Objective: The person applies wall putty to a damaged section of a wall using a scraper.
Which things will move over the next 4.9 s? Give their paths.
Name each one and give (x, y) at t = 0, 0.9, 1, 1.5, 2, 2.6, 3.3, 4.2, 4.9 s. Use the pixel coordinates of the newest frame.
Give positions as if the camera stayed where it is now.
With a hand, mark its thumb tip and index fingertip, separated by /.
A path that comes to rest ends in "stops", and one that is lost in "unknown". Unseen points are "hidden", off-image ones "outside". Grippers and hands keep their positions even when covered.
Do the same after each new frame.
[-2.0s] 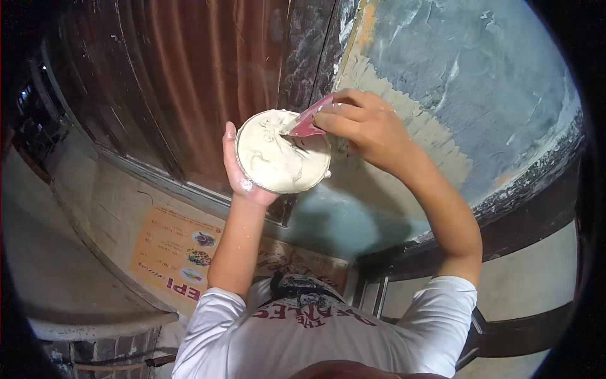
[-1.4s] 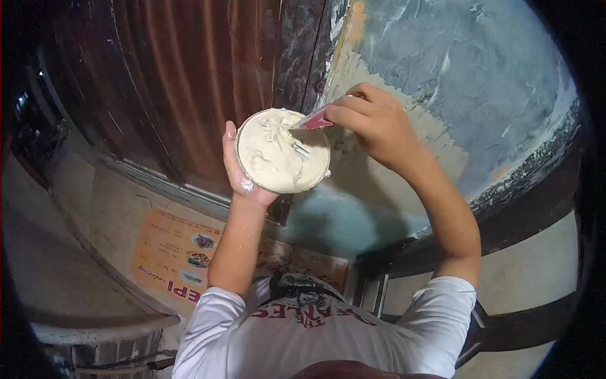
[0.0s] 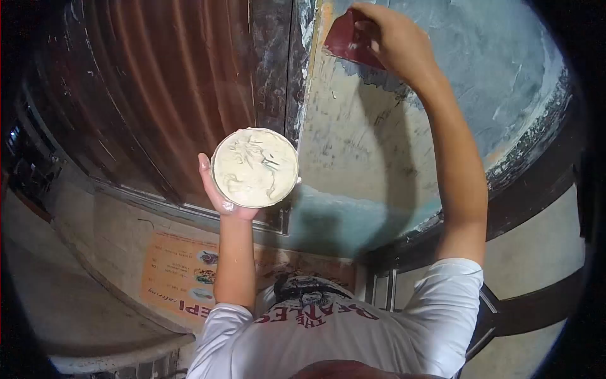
round tub of white putty: (255, 168) (252, 174) (253, 174) (253, 176) (251, 178) (257, 176) (253, 177) (255, 189) (264, 184)
red plastic scraper: (350, 42) (355, 37) (349, 49) (337, 54) (359, 38) (329, 67) (304, 145) (298, 133) (373, 57)
left hand: (197, 156)/(240, 132) (197, 165)/(238, 140) (197, 165)/(238, 140) (198, 166)/(238, 142) (195, 169)/(236, 144) (196, 161)/(245, 138) (193, 165)/(240, 138) (189, 183)/(234, 145) (202, 174)/(245, 142)
right hand: (371, 27)/(359, 9) (373, 23)/(366, 9) (371, 37)/(355, 15) (363, 42)/(347, 21) (378, 27)/(369, 9) (364, 75)/(341, 49) (322, 172)/(304, 164) (306, 176)/(295, 165) (403, 62)/(392, 32)

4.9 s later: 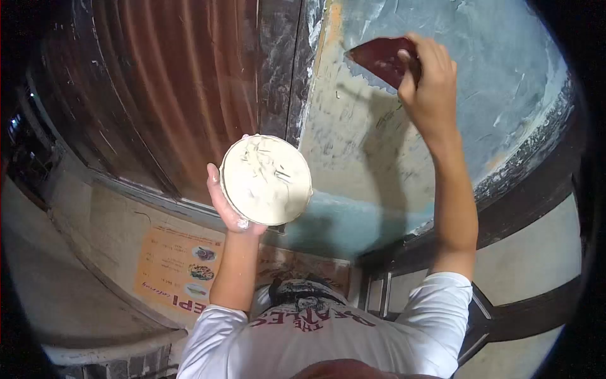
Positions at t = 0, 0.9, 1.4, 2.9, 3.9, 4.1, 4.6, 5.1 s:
round tub of white putty: (266, 180) (258, 168) (254, 171) (252, 175) (245, 179) (249, 180) (269, 185) (309, 178)
red plastic scraper: (381, 60) (381, 39) (376, 55) (377, 46) (366, 72) (389, 49) (382, 66) (380, 157)
left hand: (205, 167)/(249, 137) (199, 156)/(243, 129) (194, 161)/(237, 133) (195, 168)/(235, 142) (190, 170)/(230, 145) (194, 169)/(233, 145) (212, 171)/(254, 148) (246, 155)/(303, 135)
right hand: (409, 66)/(401, 37) (401, 30)/(400, 15) (397, 44)/(391, 29) (397, 32)/(398, 24) (383, 60)/(383, 51) (406, 42)/(405, 31) (400, 53)/(398, 43) (402, 183)/(394, 176)

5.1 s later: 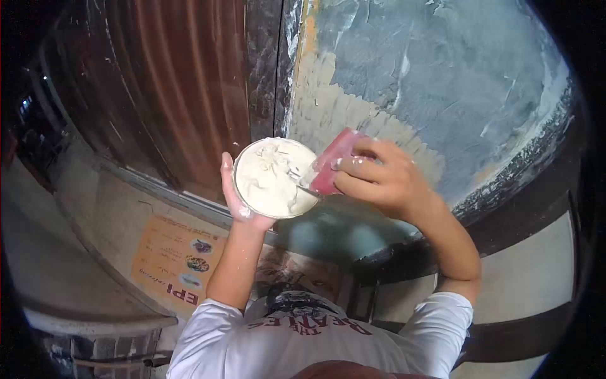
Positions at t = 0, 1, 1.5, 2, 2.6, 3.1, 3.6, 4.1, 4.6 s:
round tub of white putty: (276, 178) (317, 195) (305, 173) (289, 147) (270, 140) (263, 142) (263, 147) (269, 145) (288, 151)
red plastic scraper: (332, 161) (378, 190) (349, 167) (340, 128) (354, 74) (361, 61) (367, 64) (349, 96) (342, 149)
left hand: (222, 155)/(272, 139) (261, 176)/(312, 158) (253, 150)/(306, 136) (241, 124)/(289, 113) (223, 121)/(265, 109) (218, 125)/(259, 113) (214, 129)/(257, 115) (220, 126)/(266, 113) (236, 127)/(287, 116)
right hand: (355, 188)/(343, 180) (396, 205)/(389, 200) (367, 190)/(356, 182) (365, 138)/(355, 125) (372, 67)/(370, 57) (381, 51)/(380, 42) (388, 53)/(387, 45) (389, 104)/(366, 85) (355, 177)/(350, 168)

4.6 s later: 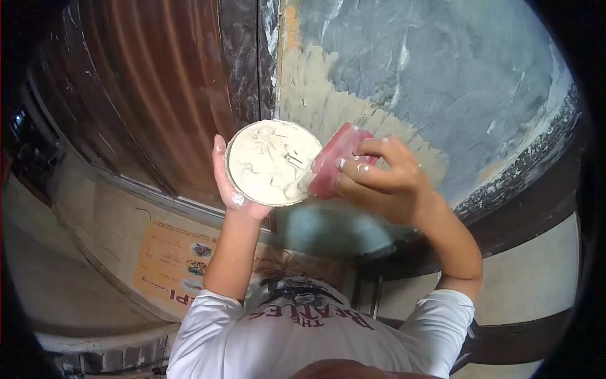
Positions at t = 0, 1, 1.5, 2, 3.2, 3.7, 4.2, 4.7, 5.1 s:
round tub of white putty: (274, 163) (291, 178) (257, 163) (246, 156) (242, 157) (252, 159) (275, 160) (305, 188) (324, 210)
red plastic scraper: (334, 161) (350, 150) (365, 75) (356, 79) (357, 91) (373, 74) (342, 158) (365, 198) (383, 218)
left hand: (214, 139)/(270, 122) (227, 152)/(284, 132) (198, 143)/(247, 123) (191, 138)/(239, 119) (189, 138)/(235, 120) (198, 138)/(243, 121) (218, 134)/(272, 120) (249, 161)/(304, 150) (266, 186)/(320, 174)
right hand: (350, 191)/(343, 184) (374, 168)/(368, 159) (391, 66)/(390, 50) (377, 70)/(375, 57) (377, 83)/(377, 70) (396, 66)/(397, 54) (376, 186)/(348, 173) (387, 215)/(379, 215) (410, 220)/(404, 220)

